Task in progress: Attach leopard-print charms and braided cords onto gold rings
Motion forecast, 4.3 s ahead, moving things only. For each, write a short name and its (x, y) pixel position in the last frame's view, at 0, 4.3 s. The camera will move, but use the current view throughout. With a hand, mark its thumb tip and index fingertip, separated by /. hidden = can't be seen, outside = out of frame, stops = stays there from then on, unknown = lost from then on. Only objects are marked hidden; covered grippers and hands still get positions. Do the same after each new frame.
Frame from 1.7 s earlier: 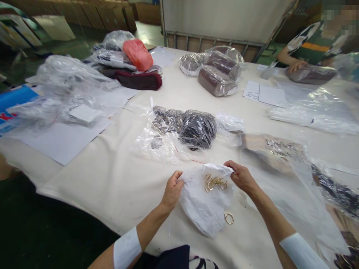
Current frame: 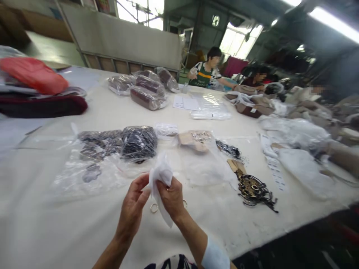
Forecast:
white wrapping sheet: (161, 183) outside
left hand: (152, 187)/(150, 175) outside
right hand: (160, 181)/(159, 178) (112, 241)/(110, 235)

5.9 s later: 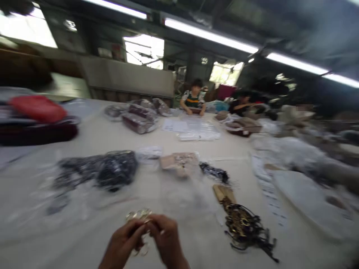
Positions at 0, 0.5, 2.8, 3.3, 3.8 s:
gold ring: (146, 223) (139, 242) hidden (113, 225) (105, 247)
dark braided cord: hidden hidden (105, 186) (92, 195) (94, 221)
left hand: (150, 224)/(151, 228) (136, 239)/(138, 246) (105, 190)/(111, 184) (87, 199)/(90, 198) (97, 221)/(99, 213)
right hand: (144, 225)/(145, 224) (142, 247)/(141, 235) unknown

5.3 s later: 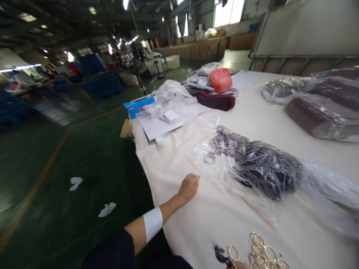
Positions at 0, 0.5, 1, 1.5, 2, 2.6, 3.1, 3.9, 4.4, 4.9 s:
gold ring: hidden hidden (236, 248) outside outside outside outside outside hidden hidden
dark braided cord: hidden hidden (227, 242) outside outside outside outside outside hidden hidden
leopard-print charm: hidden (207, 159) (212, 213) (237, 259) outside outside outside hidden hidden hidden
gold ring: (233, 253) (233, 253) (233, 253) (233, 253) (233, 253) (233, 253) (233, 253) (233, 253) (237, 257) outside
left hand: (198, 181)/(202, 181) (213, 161)/(214, 159) (221, 208)/(221, 207) outside outside outside outside outside (243, 268)/(246, 261) outside

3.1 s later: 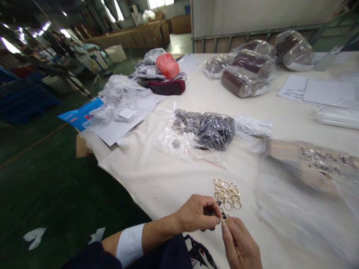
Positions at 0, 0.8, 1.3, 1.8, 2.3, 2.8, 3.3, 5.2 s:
gold ring: (223, 217) (233, 234) hidden hidden hidden hidden hidden hidden
dark braided cord: (220, 205) (225, 215) hidden hidden hidden hidden hidden hidden
gold ring: (205, 200) (205, 200) (207, 201) (216, 203) (225, 211) (225, 214) (225, 217) (219, 199)
left hand: (217, 223)/(222, 219) (230, 238)/(233, 231) (210, 206)/(212, 200) (217, 207)/(219, 207) (226, 209)/(225, 211) (223, 214)/(222, 217) (222, 215)/(226, 218) (214, 196)/(219, 198)
right hand: (225, 226)/(220, 230) (233, 236)/(227, 251) unknown

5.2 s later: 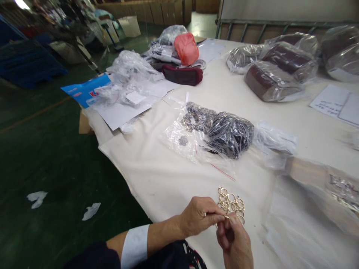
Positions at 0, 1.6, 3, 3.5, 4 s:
gold ring: (227, 217) (232, 205) hidden hidden (209, 208)
dark braided cord: hidden (218, 204) hidden hidden (201, 204)
leopard-print charm: (183, 140) (183, 140) (183, 140) (181, 139) (188, 194)
left hand: (226, 218)/(230, 219) (219, 202)/(224, 202) (193, 181)/(195, 178) (188, 138)/(185, 138) (196, 186)/(195, 185)
right hand: (230, 215)/(228, 230) (237, 205)/(232, 218) unknown

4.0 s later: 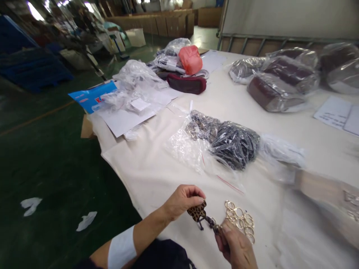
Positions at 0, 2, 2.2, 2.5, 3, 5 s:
gold ring: hidden hidden (227, 231) (237, 252) (241, 260) hidden
left hand: (206, 202)/(203, 200) (227, 242)/(225, 243) (224, 239)/(225, 241) (237, 247)/(236, 245) (245, 252)/(239, 248) (220, 156)/(224, 154)

